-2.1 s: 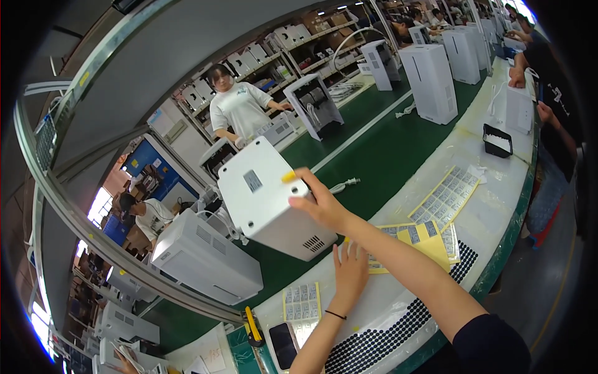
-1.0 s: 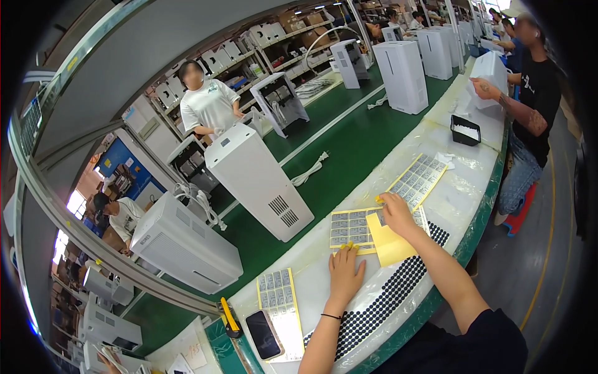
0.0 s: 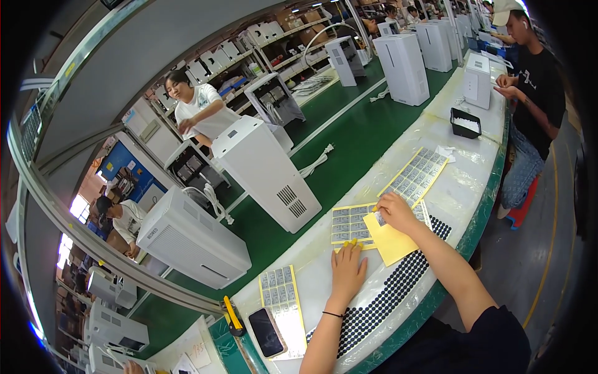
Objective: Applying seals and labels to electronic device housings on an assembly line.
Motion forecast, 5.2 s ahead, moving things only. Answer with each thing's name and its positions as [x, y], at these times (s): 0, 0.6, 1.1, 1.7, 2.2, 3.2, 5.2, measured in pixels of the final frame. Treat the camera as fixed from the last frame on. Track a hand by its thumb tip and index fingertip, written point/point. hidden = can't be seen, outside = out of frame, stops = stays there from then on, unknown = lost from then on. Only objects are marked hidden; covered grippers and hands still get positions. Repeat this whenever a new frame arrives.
small silver label: [380, 218] [382, 217] [386, 210] [386, 206] [386, 209] stops
right hand: [383, 211]/[380, 210] [385, 218]/[387, 213] [393, 205]/[392, 204] [390, 200]/[389, 197] [388, 204]/[385, 197] stops

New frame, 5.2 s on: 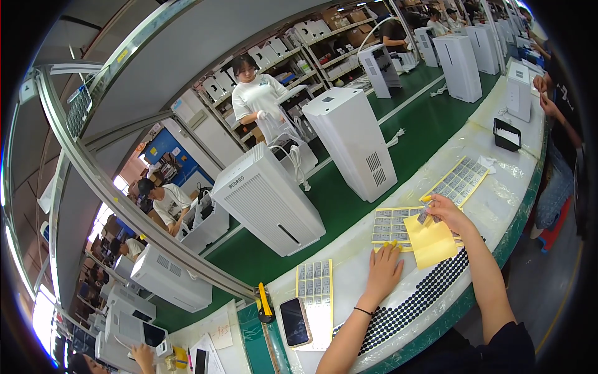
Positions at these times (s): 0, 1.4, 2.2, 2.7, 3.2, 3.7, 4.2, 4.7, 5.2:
white appliance housing: [269, 201] [282, 187] [296, 222] [329, 243] [333, 238] [356, 318] [367, 305] [363, 303] [358, 302]
small silver label: [423, 215] [428, 201] hidden hidden hidden hidden [400, 297] [385, 336] [378, 335]
right hand: [427, 211]/[427, 203] [443, 188]/[446, 177] [378, 162]/[375, 175] [409, 190]/[394, 189] [378, 148]/[352, 145] [363, 147]/[356, 125] [393, 302]/[393, 211] [378, 332]/[369, 309] [373, 335]/[364, 310]

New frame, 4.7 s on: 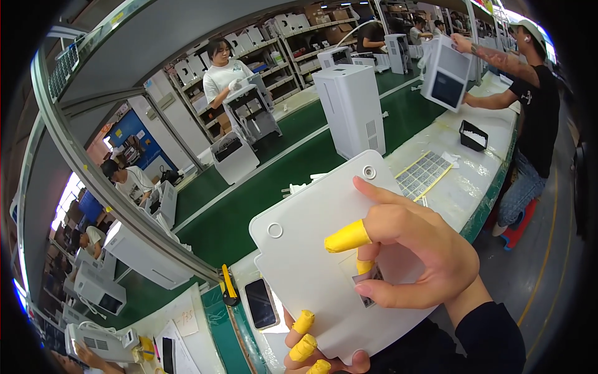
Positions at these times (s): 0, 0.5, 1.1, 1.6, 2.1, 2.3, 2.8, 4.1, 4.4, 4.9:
white appliance housing: [341, 257] [338, 257] [339, 257] [340, 257] [338, 258] [339, 257] [343, 260] [290, 192] stops
small silver label: [368, 285] [362, 284] [364, 284] [365, 284] [363, 286] [363, 288] [364, 280] [264, 145] stops
left hand: [364, 344]/[293, 306] [363, 346]/[299, 311] [367, 341]/[308, 320] [370, 345]/[315, 337] [369, 345]/[318, 346] [370, 345]/[319, 345] [369, 347]/[325, 354] [239, 182]/[225, 167] [282, 251]/[260, 238] [336, 293]/[330, 279]
right hand: [360, 283]/[354, 250] [355, 287]/[348, 253] [359, 287]/[353, 257] [360, 283]/[356, 265] [358, 283]/[355, 279] [357, 283]/[356, 283] [357, 282]/[332, 251] [355, 296]/[346, 289] [353, 297]/[348, 293] [351, 279]/[350, 274]

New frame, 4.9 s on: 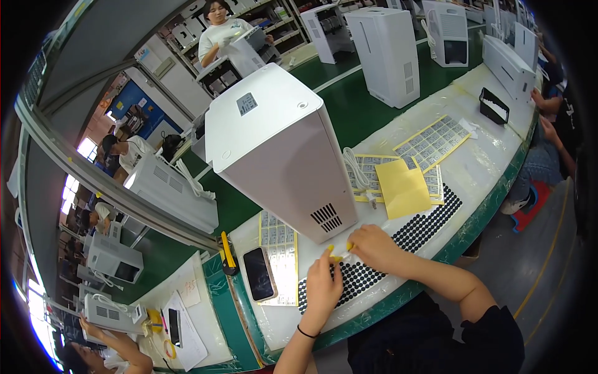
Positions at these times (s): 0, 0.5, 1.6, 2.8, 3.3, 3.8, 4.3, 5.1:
black round rubber pad: hidden hidden [291, 88] [312, 93] [311, 94] [310, 93] [309, 92] hidden
left hand: [336, 267]/[330, 252] [346, 274]/[350, 256] [359, 266]/[356, 265] [259, 227]/[250, 233] [221, 154]/[209, 157] [227, 158]/[216, 161] [224, 154]/[216, 156] [218, 166]/[195, 150]
right hand: [354, 252]/[354, 247] [358, 239]/[360, 233] [300, 93]/[305, 86] [315, 98]/[325, 90] [313, 101]/[324, 94] [312, 99]/[323, 93] [312, 100]/[324, 94] [324, 103]/[333, 96]

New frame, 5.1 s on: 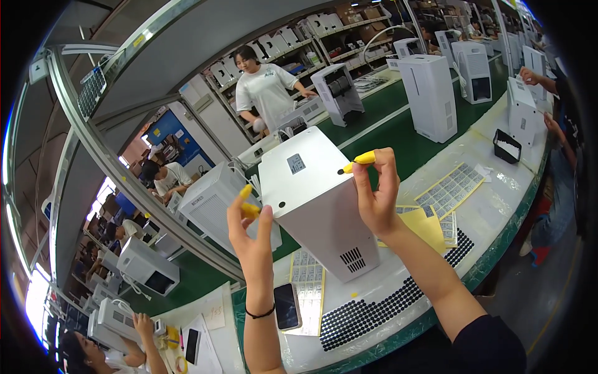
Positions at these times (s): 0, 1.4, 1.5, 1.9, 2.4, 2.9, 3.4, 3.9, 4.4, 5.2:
white appliance housing: [320, 205] [351, 258] [351, 257] [349, 253] [356, 268] [360, 279] [358, 280] [359, 281] [353, 267] [316, 199]
small silver label: [296, 164] [351, 269] [351, 268] [346, 262] [358, 286] [365, 298] [364, 302] [364, 304] [356, 284] [292, 165]
black round rubber pad: [340, 172] [423, 303] [422, 302] [418, 297] [426, 313] [431, 323] [430, 324] [429, 327] [425, 316] [327, 174]
black round rubber pad: [281, 204] hidden hidden hidden hidden [352, 364] [354, 370] [355, 367] [349, 351] [277, 205]
black round rubber pad: hidden [357, 175] [356, 173] [353, 172] [369, 190] hidden hidden hidden hidden [306, 133]
black round rubber pad: hidden [291, 315] [290, 314] [288, 305] [309, 329] [287, 300] [293, 250] [293, 255] [286, 233] [267, 156]
left hand: [271, 210]/[251, 195] [349, 335]/[297, 326] [350, 334]/[300, 325] [341, 327]/[291, 321] [357, 348]/[317, 339] [292, 304]/[238, 308] [281, 257]/[266, 250] [286, 285]/[280, 276] [288, 280]/[256, 258] [359, 261]/[366, 250]
right hand: [354, 167]/[362, 161] [364, 177]/[372, 166] [365, 175]/[373, 164] [368, 180]/[373, 172] [373, 194]/[360, 148] [386, 205]/[355, 166] [378, 205]/[353, 171] [379, 207]/[354, 172] [364, 186]/[347, 159] [325, 145]/[330, 136]

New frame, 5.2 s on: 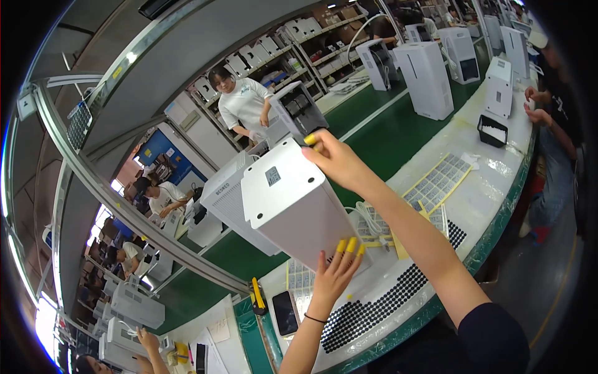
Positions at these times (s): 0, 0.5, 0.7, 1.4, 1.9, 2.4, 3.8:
white appliance housing: [301, 206] [294, 182] [297, 167] [306, 156] [312, 150] stops
white appliance housing: [234, 201] [234, 201] [234, 201] [234, 201] [259, 188] [278, 240] [295, 230]
small silver label: [272, 176] [271, 160] [274, 149] [282, 122] [287, 115] stops
black round rubber pad: [260, 216] [262, 204] [279, 199] [271, 137] [277, 129] stops
black round rubber pad: [285, 143] [282, 122] [288, 117] hidden hidden hidden hidden
black round rubber pad: [249, 169] [247, 149] [252, 142] hidden hidden hidden hidden
left hand: [352, 262]/[357, 250] [346, 238]/[354, 224] [337, 219]/[348, 206] [233, 205]/[218, 211] [218, 188]/[214, 191] [276, 267]/[274, 254] [422, 275]/[416, 254]
right hand: [302, 153]/[308, 143] [310, 173]/[306, 152] [326, 173]/[319, 153] [305, 118]/[305, 114] [319, 135]/[324, 125] [320, 172]/[315, 198] [422, 202]/[420, 197]

